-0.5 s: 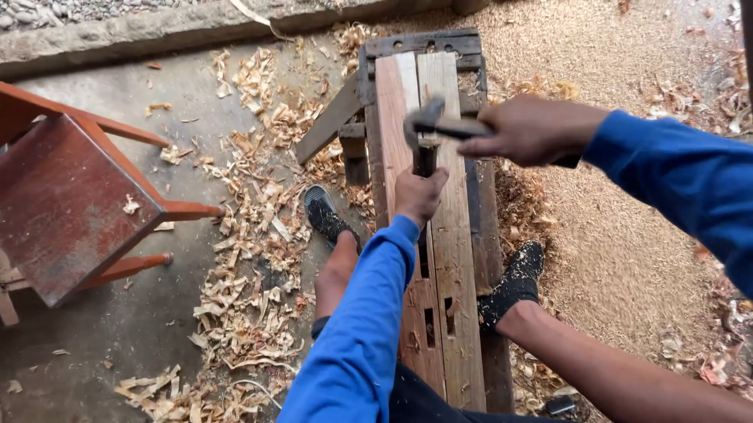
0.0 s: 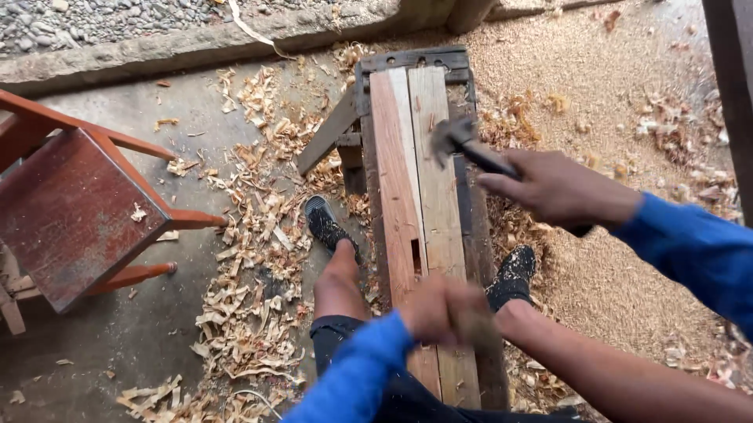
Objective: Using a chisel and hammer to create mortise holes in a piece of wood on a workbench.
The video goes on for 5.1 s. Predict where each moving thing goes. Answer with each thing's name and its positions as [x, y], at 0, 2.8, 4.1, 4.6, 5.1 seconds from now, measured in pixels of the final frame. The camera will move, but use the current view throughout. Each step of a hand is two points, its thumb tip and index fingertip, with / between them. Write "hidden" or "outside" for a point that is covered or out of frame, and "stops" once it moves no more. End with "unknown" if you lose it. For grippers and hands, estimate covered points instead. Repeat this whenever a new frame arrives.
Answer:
black claw hammer: [497, 165] hidden hidden hidden [701, 205]
chisel with dark wooden handle: [471, 323] [409, 187] [403, 193] stops
left hand: [466, 307]/[477, 291] [437, 170]/[424, 159] [506, 339]/[457, 310] unknown
right hand: [483, 181]/[513, 192] [647, 244]/[644, 233] unknown

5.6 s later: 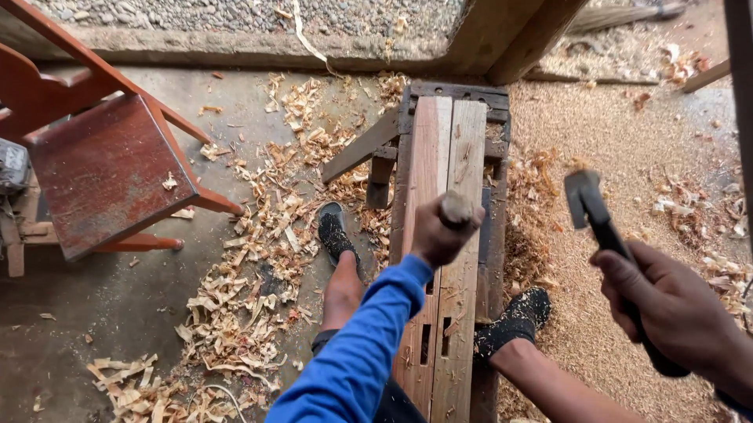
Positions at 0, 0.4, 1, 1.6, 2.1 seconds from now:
black claw hammer: [612, 247] [607, 152] [533, 103] [490, 163] [532, 87]
chisel with dark wooden handle: [452, 223] [439, 199] [439, 196] [441, 204] [444, 200]
left hand: [485, 208]/[473, 209] [468, 189]/[460, 193] [466, 191]/[457, 197] [464, 199]/[459, 203] [466, 198]/[461, 203]
right hand: [611, 261]/[601, 269] [598, 174]/[578, 179] [495, 157]/[505, 156] [488, 161]/[502, 177] [512, 122]/[516, 138]

